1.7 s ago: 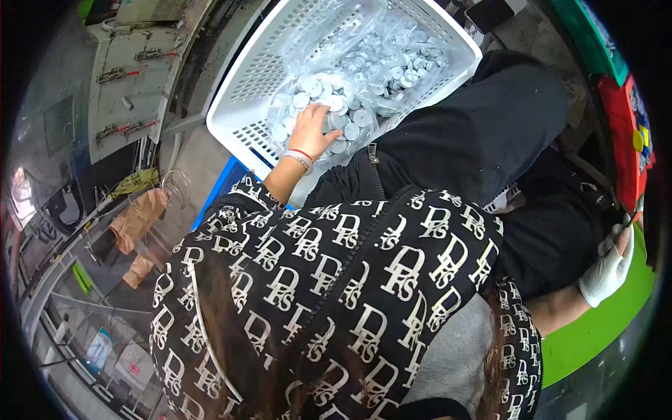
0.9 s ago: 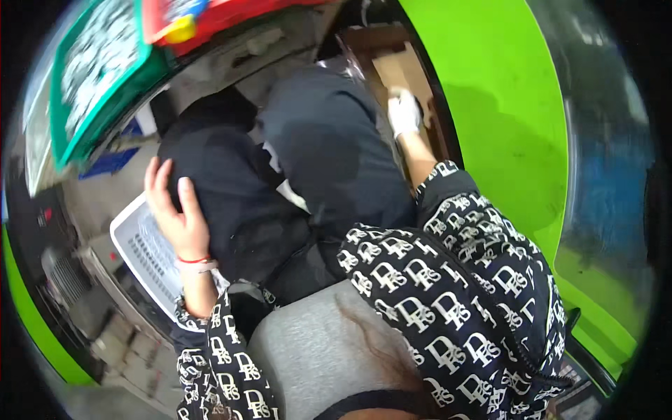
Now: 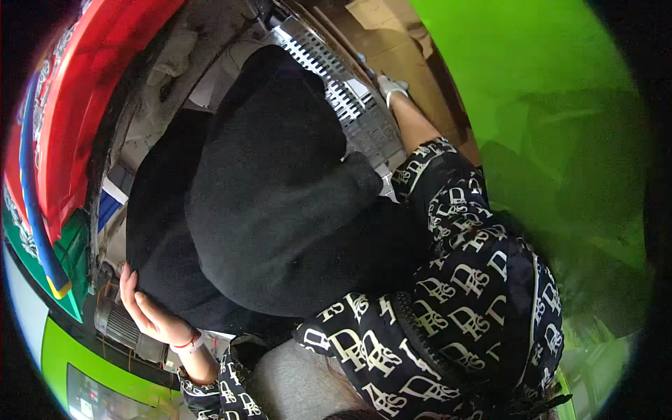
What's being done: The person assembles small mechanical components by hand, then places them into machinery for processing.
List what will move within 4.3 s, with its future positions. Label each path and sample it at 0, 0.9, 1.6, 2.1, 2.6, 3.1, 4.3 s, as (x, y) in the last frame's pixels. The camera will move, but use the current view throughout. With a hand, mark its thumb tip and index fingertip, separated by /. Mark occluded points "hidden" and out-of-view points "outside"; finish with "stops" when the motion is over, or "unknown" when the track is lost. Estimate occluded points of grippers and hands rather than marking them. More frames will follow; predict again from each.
left hand: (136, 297)/(131, 273) (142, 274)/(140, 252) (138, 297)/(137, 276) (138, 299)/(136, 278) (138, 300)/(135, 278) (140, 282)/(140, 260) (135, 303)/(134, 284)
right hand: (375, 76)/(390, 82) (384, 48)/(396, 45) (378, 60)/(379, 61) (349, 52)/(359, 44) (349, 39)/(364, 49) (378, 43)/(394, 51) (349, 54)/(353, 59)

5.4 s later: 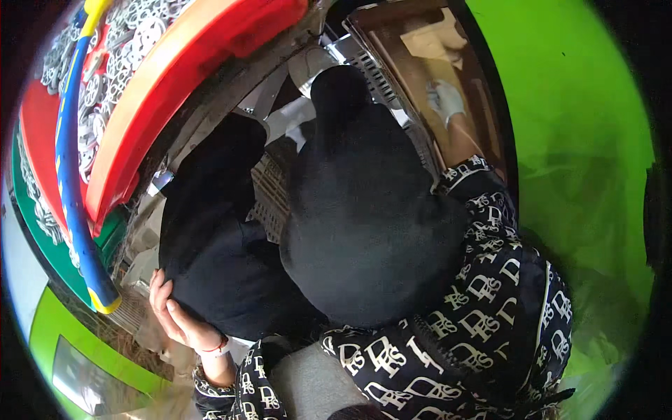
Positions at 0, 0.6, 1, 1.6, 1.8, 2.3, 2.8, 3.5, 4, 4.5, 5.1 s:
handful of gray plastic wheels: (434, 99) hidden hidden (429, 96) (418, 85) outside outside outside outside outside outside
left hand: (168, 303)/(169, 283) (169, 300)/(171, 282) (169, 299)/(172, 279) (169, 294)/(170, 274) (171, 296)/(172, 277) outside/(249, 419) outside outside outside outside outside
right hand: (435, 82)/(431, 82) (414, 101)/(415, 107) (418, 100)/(418, 98) (429, 85)/(423, 85) (425, 69)/(423, 71) outside outside outside outside outside outside

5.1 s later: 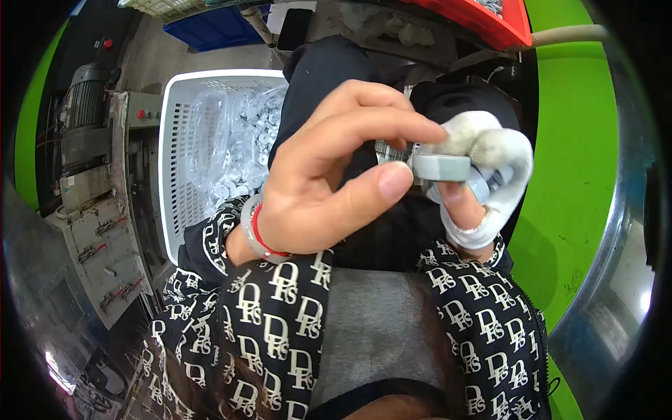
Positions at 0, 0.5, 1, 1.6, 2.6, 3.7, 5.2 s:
handful of gray plastic wheels: (476, 186) (474, 194) (472, 191) (472, 176) (442, 154) (438, 134) (428, 152)
gray plastic wheel: (440, 168) (427, 169) (424, 172) (425, 164) (387, 113) (437, 181) (351, 136)
left hand: (402, 196)/(423, 132) (412, 176)/(424, 153) (404, 177)/(417, 158) (403, 164)/(419, 149) (307, 89)/(402, 91) (387, 189)/(436, 131) (378, 169)/(375, 106)
right hand: (437, 187)/(476, 149) (427, 180)/(457, 161) (429, 182)/(450, 161) (430, 180)/(459, 147) (453, 121)/(431, 100) (446, 110)/(435, 96) (439, 122)/(423, 103)

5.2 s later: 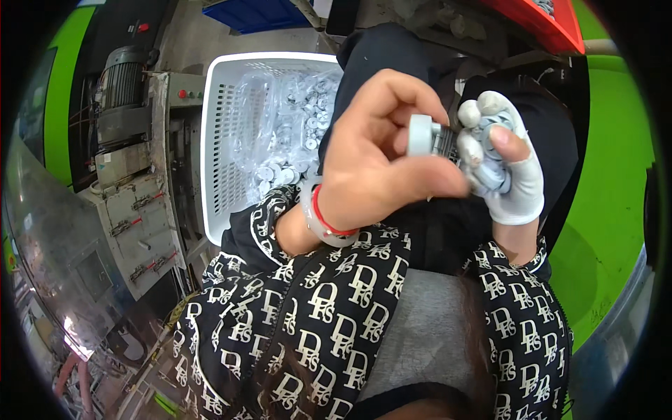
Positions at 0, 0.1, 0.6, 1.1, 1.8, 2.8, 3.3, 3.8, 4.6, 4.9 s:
handful of gray plastic wheels: (489, 160) (487, 161) (451, 160) (460, 173) (450, 163) (427, 163) (452, 186) (451, 172) (469, 175) (468, 186)
gray plastic wheel: (422, 140) (431, 141) (418, 143) (430, 151) (420, 140) hidden hidden hidden hidden hidden
gray plastic wheel: hidden hidden hidden hidden hidden hidden (447, 156) (396, 128) hidden hidden
gray plastic wheel: hidden hidden hidden hidden hidden hidden hidden (442, 148) (457, 142) (453, 146)
left hand: (456, 184)/(444, 107) (460, 188)/(437, 112) (432, 160)/(424, 122) (422, 183)/(430, 126) (398, 105)/(425, 125) (305, 122)/(301, 107) (439, 181)/(449, 135) (408, 161)/(387, 93) (423, 157)/(440, 113) (429, 158)/(453, 121)
right hand: (503, 130)/(487, 106) (490, 137)/(474, 110) (430, 157)/(430, 131) (453, 156)/(430, 132) (430, 151)/(431, 127) (430, 120)/(408, 122) (472, 106)/(427, 134) (461, 110)/(424, 127) (477, 106)/(441, 115) (470, 109)/(434, 139)

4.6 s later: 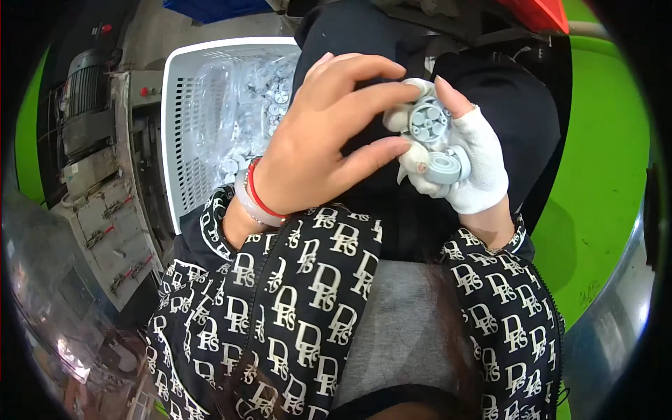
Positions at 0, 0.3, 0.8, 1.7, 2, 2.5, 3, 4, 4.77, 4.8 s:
handful of gray plastic wheels: (443, 157) (442, 169) (452, 178) (441, 185) (427, 178) (414, 166) (413, 167) (426, 182) (450, 202) (450, 201)
gray plastic wheel: (428, 122) (424, 126) (261, 94) hidden hidden hidden hidden hidden hidden hidden
gray plastic wheel: hidden hidden (439, 117) (425, 135) (406, 111) (402, 103) (401, 105) (423, 110) (422, 122) (420, 123)
left hand: (389, 141)/(408, 90) (397, 141)/(422, 99) (264, 102)/(252, 91) (404, 158)/(410, 111) (405, 147)/(392, 96) (393, 112)/(395, 83) (390, 113)/(396, 87) (410, 160)/(403, 86) (408, 169)/(411, 88) (408, 167)/(412, 84)
right hand: (450, 81)/(409, 92) (442, 85)/(402, 119) (482, 80)/(415, 89) (450, 89)/(393, 119) (446, 94)/(394, 111) (413, 123)/(408, 106) (418, 119)/(413, 109) (451, 113)/(422, 102) (451, 118)/(399, 130) (450, 116)/(399, 130)

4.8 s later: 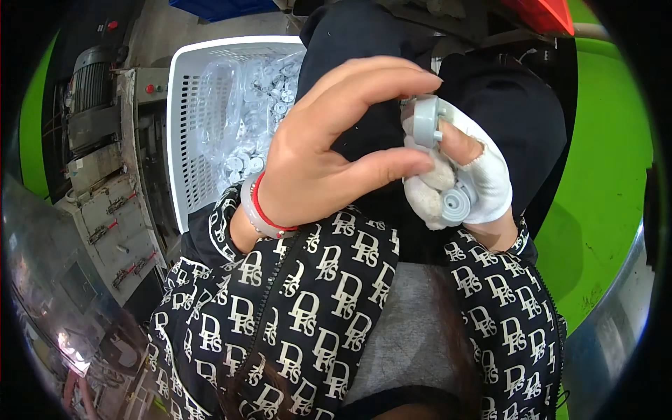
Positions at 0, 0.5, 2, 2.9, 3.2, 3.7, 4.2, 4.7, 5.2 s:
handful of gray plastic wheels: (455, 203) (459, 185) (432, 162) (440, 130) (424, 119) (451, 154) (456, 154) (447, 158) (429, 134)
gray plastic wheel: (426, 122) (385, 87) (414, 104) (216, 122) hidden hidden hidden hidden hidden
gray plastic wheel: hidden hidden hidden hidden hidden (429, 131) (421, 120) (421, 118) (255, 80)
left hand: (413, 167)/(419, 83) (305, 60)/(401, 70) (377, 83)/(397, 92) (224, 116)/(211, 120) (238, 94)/(226, 88) (410, 148)/(424, 96) (412, 148)/(411, 101) (411, 145)/(409, 99) (262, 89)/(246, 78)
right hand: (457, 116)/(405, 129) (469, 104)/(431, 114) (421, 123)/(426, 105) (452, 80)/(425, 81) (438, 83)/(403, 73) (462, 106)/(404, 81) (467, 103)/(404, 84) (458, 105)/(402, 89) (436, 108)/(400, 86)

